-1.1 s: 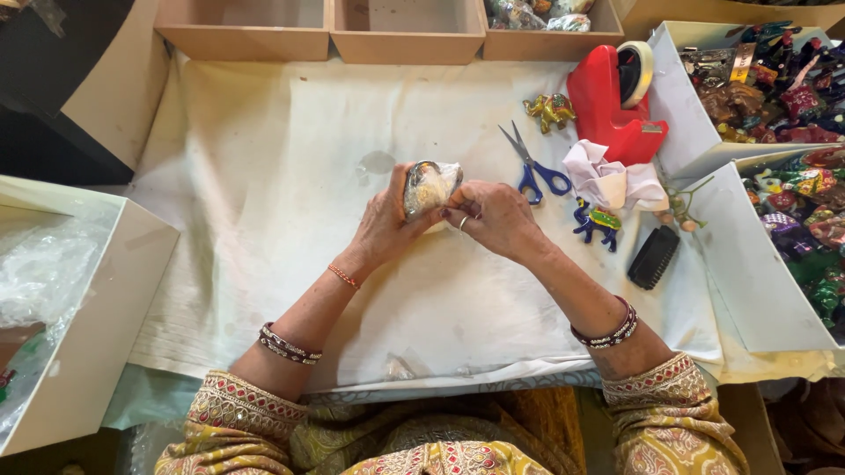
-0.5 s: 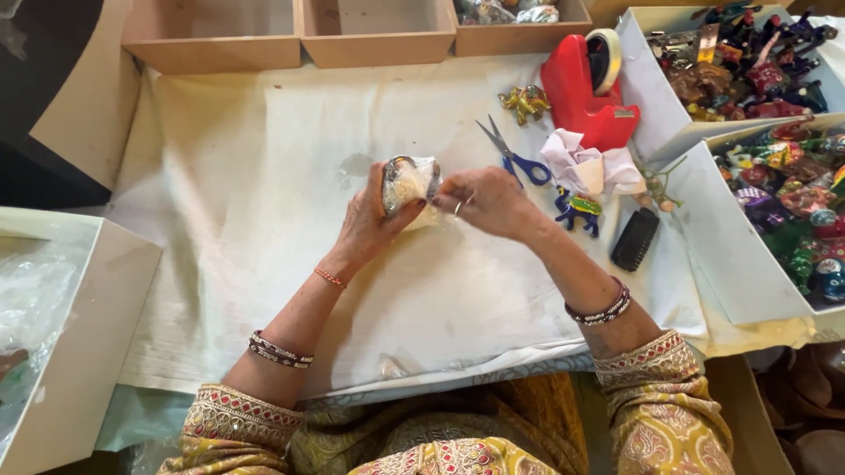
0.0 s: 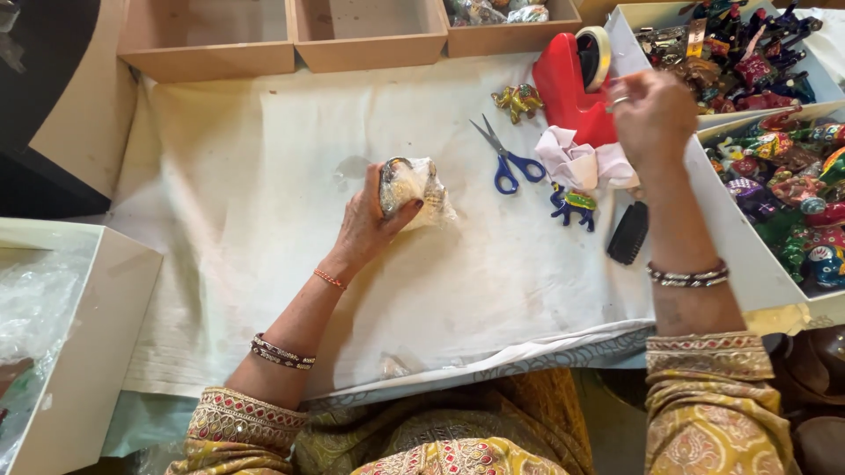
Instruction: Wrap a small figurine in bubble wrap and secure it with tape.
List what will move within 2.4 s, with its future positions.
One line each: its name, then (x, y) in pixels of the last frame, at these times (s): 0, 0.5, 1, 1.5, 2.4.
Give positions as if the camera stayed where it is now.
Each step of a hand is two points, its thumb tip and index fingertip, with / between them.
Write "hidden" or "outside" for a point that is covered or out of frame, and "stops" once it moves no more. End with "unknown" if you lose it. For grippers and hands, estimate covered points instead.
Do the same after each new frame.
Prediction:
right hand: (611, 89)/(617, 90) (622, 93)/(622, 102) (608, 96)/(606, 99) (616, 95)/(616, 97) (622, 116)/(622, 123)

